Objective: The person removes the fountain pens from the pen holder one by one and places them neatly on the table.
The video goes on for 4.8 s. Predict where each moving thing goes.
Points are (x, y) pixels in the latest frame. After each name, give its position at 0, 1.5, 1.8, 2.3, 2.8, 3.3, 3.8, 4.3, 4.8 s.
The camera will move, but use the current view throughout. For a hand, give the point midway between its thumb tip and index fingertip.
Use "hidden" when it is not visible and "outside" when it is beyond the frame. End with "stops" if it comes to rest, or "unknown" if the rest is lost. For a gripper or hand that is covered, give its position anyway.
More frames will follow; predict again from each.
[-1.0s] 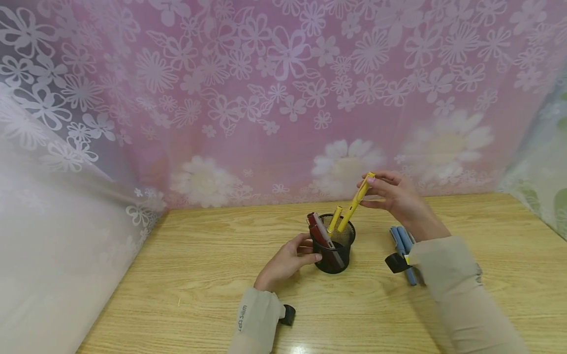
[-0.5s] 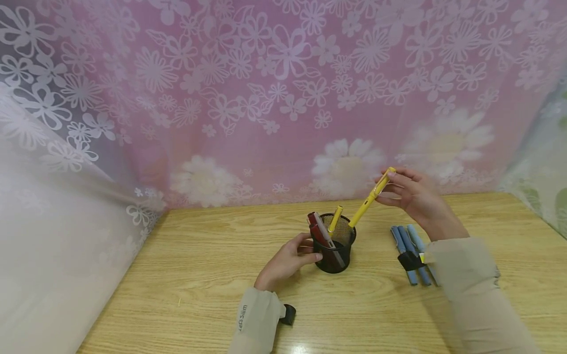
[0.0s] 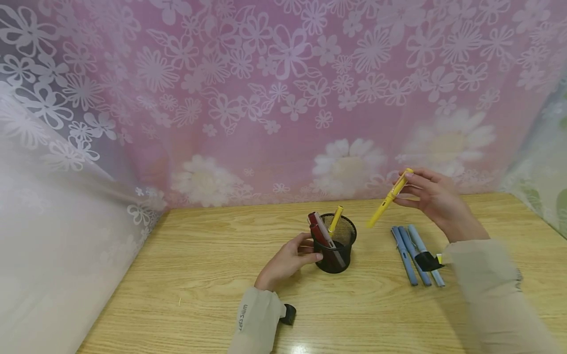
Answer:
yellow fountain pen: (390, 198) (436, 227) (441, 242) (440, 255) (436, 255) (431, 254) (428, 247) stops
right hand: (406, 175) (435, 197) (431, 210) (427, 226) (423, 228) (424, 224) (424, 207) (406, 202) (383, 200)

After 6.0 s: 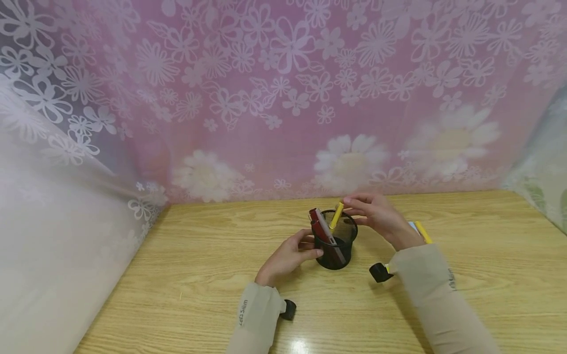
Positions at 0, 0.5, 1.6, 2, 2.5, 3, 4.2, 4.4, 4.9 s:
yellow fountain pen: (335, 222) (334, 222) (344, 210) (349, 205) (359, 200) (372, 198) (409, 206) (415, 209) (429, 213)
right hand: (345, 202) (339, 210) (349, 188) (357, 182) (370, 177) (385, 174) (419, 180) (425, 182) (436, 185)

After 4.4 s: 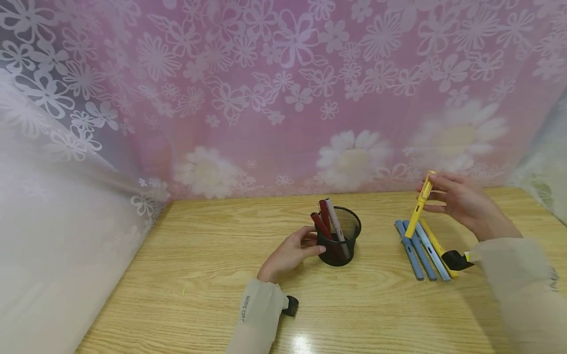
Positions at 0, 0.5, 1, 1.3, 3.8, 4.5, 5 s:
yellow fountain pen: (419, 206) (433, 209) (445, 219) (451, 223) (438, 243) stops
right hand: (430, 178) (441, 181) (447, 191) (448, 195) (440, 206) (417, 195) (396, 192)

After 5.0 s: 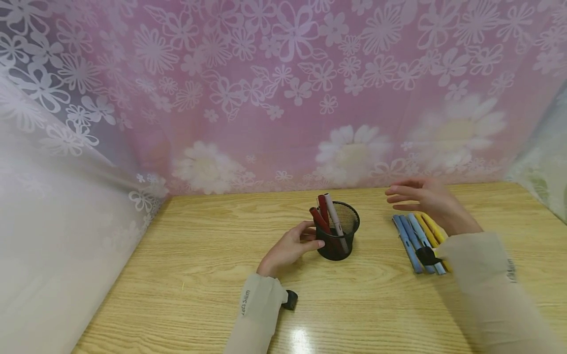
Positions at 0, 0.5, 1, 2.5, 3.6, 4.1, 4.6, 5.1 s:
pale pink fountain pen: (338, 223) (338, 223) (338, 223) (338, 221) (354, 199) (370, 192) (394, 191) (418, 197)
right hand: (394, 187) (373, 188) (351, 190) (333, 199) (362, 171) (382, 166) (403, 166) (427, 172)

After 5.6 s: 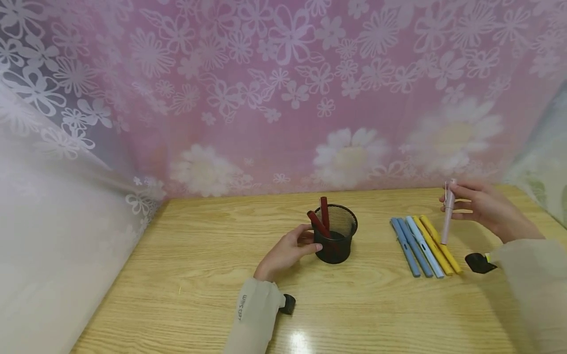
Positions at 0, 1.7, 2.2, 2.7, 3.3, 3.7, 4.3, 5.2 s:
pale pink fountain pen: (448, 212) hidden (450, 245) stops

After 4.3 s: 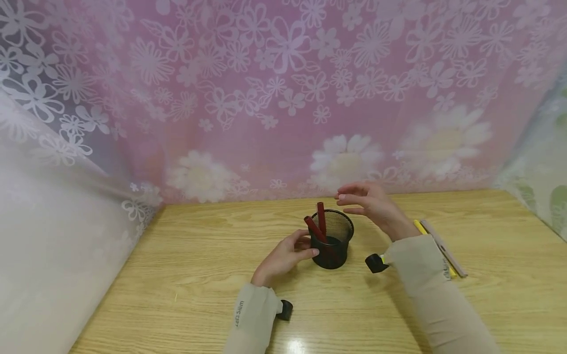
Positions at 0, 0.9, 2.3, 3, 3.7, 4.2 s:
dark red fountain pen: (322, 225) (323, 225) (328, 220) (337, 210) (352, 204) (366, 199)
right hand: (343, 194) (326, 204) (329, 200) (342, 185) (360, 179) (376, 174)

